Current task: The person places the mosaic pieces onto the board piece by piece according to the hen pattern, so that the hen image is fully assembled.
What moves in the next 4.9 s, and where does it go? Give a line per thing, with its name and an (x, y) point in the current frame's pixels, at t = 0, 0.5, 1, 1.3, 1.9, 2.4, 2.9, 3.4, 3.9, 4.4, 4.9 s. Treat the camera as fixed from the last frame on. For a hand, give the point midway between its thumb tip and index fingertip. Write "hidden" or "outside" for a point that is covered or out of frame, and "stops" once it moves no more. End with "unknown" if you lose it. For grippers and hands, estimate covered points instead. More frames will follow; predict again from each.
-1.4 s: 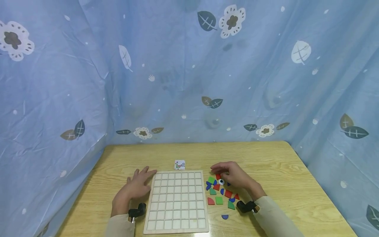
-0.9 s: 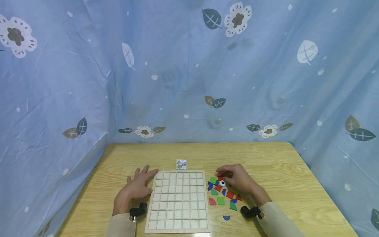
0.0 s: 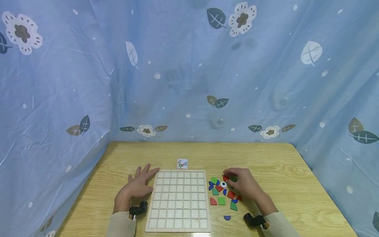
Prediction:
red quarter-circle mosaic piece: (225, 178) (225, 178) (219, 175) (202, 174) (173, 177) (166, 181) stops
right hand: (226, 178) (224, 177) (220, 175) (203, 175) (172, 177) (165, 181) (164, 181) (164, 181) (166, 181) (193, 184) (225, 180)

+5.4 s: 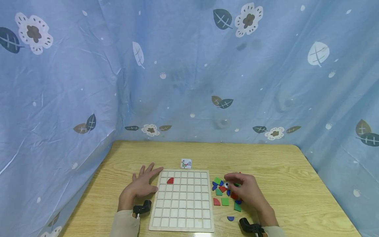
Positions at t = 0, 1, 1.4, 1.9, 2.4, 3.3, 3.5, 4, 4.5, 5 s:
white eye mosaic piece: (227, 185) (226, 182) (225, 182) (225, 183) (225, 183) (222, 181) (216, 179) (189, 180) (170, 185) (168, 187)
right hand: (227, 183) (225, 182) (224, 182) (224, 182) (224, 182) (222, 181) (216, 180) (188, 180) (168, 185) (167, 187)

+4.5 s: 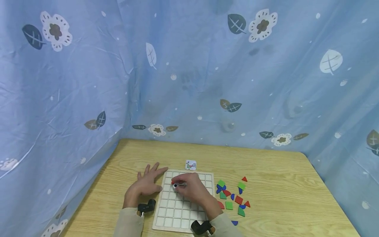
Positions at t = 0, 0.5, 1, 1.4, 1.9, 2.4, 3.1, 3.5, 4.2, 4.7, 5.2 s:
red triangle mosaic piece: (248, 204) (248, 204) (248, 204) (248, 204) (248, 204) (248, 204) (248, 203) (241, 195) (193, 182) (172, 184) (167, 187)
right hand: (174, 186) (172, 188) (173, 188) (196, 194) (241, 198) (250, 200) (250, 203) (242, 195) (194, 183) (172, 185) (165, 188)

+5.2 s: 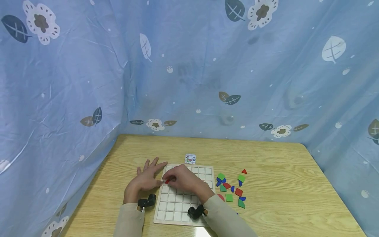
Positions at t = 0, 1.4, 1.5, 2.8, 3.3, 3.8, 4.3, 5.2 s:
right hand: (164, 183) (164, 182) (163, 182) (193, 184) (240, 190) (250, 184) (246, 179) (243, 178)

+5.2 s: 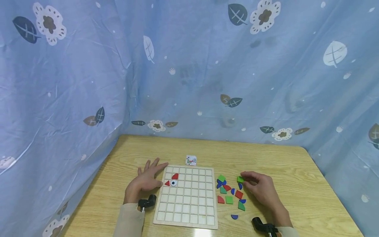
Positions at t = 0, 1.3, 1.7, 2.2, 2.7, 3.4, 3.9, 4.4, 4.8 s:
light green square mosaic piece: (240, 180) (198, 186) (187, 188) (175, 190) stops
right hand: (243, 180) (201, 186) (189, 189) (176, 190) (173, 192) (172, 193) (189, 199) (221, 205) (235, 201)

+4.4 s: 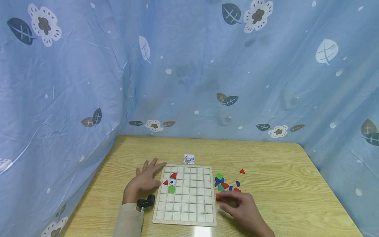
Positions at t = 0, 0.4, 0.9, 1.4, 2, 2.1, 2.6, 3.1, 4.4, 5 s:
light green square mosaic piece: (227, 197) (227, 197) (227, 197) (227, 198) (223, 194) (221, 195) (200, 197) (183, 198) (170, 197) (170, 197)
right hand: (220, 202) (233, 198) (231, 198) (229, 199) (226, 196) (223, 196) (202, 198) (184, 198) (169, 199) (168, 199)

